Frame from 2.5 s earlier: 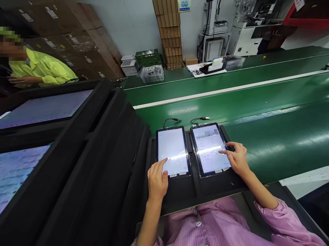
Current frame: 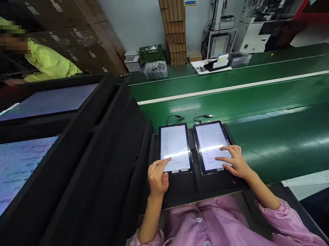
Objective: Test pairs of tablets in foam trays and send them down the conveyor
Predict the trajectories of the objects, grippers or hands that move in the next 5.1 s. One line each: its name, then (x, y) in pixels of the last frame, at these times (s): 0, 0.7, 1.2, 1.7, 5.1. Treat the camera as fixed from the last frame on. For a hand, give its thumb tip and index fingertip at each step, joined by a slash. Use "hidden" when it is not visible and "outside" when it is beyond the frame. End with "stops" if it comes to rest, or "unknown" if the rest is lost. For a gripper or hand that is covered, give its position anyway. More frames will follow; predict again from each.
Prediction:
left hand: (166, 173)/(171, 159) (160, 170)/(167, 158) (161, 170)/(167, 158) (161, 168)/(168, 158) (187, 198)/(189, 167)

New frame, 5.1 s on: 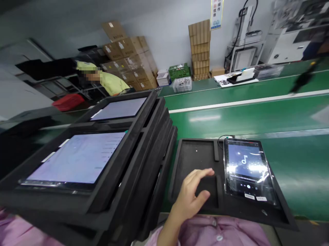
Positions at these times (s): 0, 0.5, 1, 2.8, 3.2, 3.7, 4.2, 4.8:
black tablet with film: hidden hidden (224, 178) (195, 171) (196, 171) (196, 171) (196, 170) (198, 126)
black tablet with film: (248, 169) (248, 169) (248, 169) (248, 169) (248, 169) (246, 169) (246, 175) (232, 124)
black foam tray: (222, 178) (222, 178) (222, 178) (222, 178) (222, 178) (222, 178) (221, 175) (215, 126)
short black adapter cable: hidden hidden (211, 119) (228, 128) (221, 125) (220, 126) (295, 131) (318, 169)
short black adapter cable: (224, 137) (224, 137) hidden hidden hidden (221, 113) (293, 97) (276, 138)
left hand: (211, 200)/(212, 173) (230, 215)/(220, 180) (188, 180)/(207, 162) (182, 156)/(179, 152) (237, 196)/(229, 173) (236, 160)/(223, 152) (226, 211)/(224, 191) (214, 142)/(211, 130)

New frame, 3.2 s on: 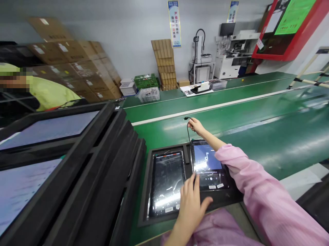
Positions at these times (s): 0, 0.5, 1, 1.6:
black tablet with film: (167, 183) (167, 183) (167, 181) (168, 135)
black tablet with film: (208, 166) (208, 169) (204, 173) (195, 128)
black foam tray: (189, 175) (189, 175) (189, 178) (183, 133)
short black adapter cable: (188, 131) (187, 132) (236, 129) (255, 153)
short black adapter cable: hidden (186, 120) (231, 104) (230, 135)
left hand: (206, 194)/(198, 174) (202, 161)/(192, 156) (199, 213)/(194, 194) (184, 148)/(180, 137)
right hand: (186, 120)/(189, 123) (186, 116)/(189, 120) (234, 107)/(234, 110) (229, 139)/(232, 133)

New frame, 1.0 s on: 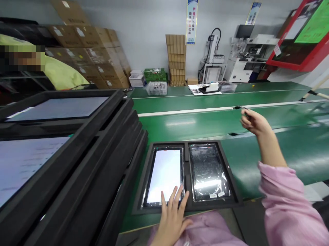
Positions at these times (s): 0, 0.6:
black tablet with film: (166, 175) (171, 130)
black tablet with film: (208, 172) (200, 126)
black foam tray: (187, 176) (186, 131)
short black adapter cable: (242, 133) (257, 161)
short black adapter cable: (240, 108) (233, 139)
left hand: (192, 211)/(190, 191) (186, 146)/(183, 134)
right hand: (243, 110)/(243, 114) (232, 143)/(236, 137)

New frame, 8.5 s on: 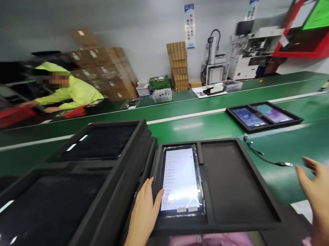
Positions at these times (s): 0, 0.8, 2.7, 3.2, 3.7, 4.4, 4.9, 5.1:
black foam tray: (206, 184) (207, 183) hidden hidden (207, 178) stops
short black adapter cable: (272, 162) (272, 162) (271, 159) (250, 143) (247, 140) (202, 139) (172, 144) (173, 143)
left hand: (158, 190)/(152, 180) (159, 212)/(149, 196) unknown
right hand: (294, 167)/(298, 156) (178, 148)/(183, 153) (264, 157)/(267, 154) (245, 144)/(247, 144) (250, 143)/(247, 143) (177, 134)/(180, 131) (165, 147)/(168, 143) (166, 146)/(169, 142)

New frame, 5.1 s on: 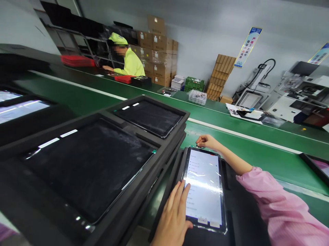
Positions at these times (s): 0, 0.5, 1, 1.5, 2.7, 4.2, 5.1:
short black adapter cable: (203, 148) (203, 148) (203, 148) (206, 148) (226, 156) stops
left hand: (179, 218)/(189, 187) (180, 217)/(190, 187) (180, 217)/(189, 187) (182, 217)/(190, 187) (186, 216)/(203, 208) (208, 242)/(206, 192) (198, 214)/(192, 180)
right hand: (195, 147)/(197, 144) (196, 147)/(198, 145) (196, 147)/(198, 145) (196, 147)/(198, 146) (253, 169)/(245, 158) (218, 244)/(210, 205) (236, 222)/(228, 201)

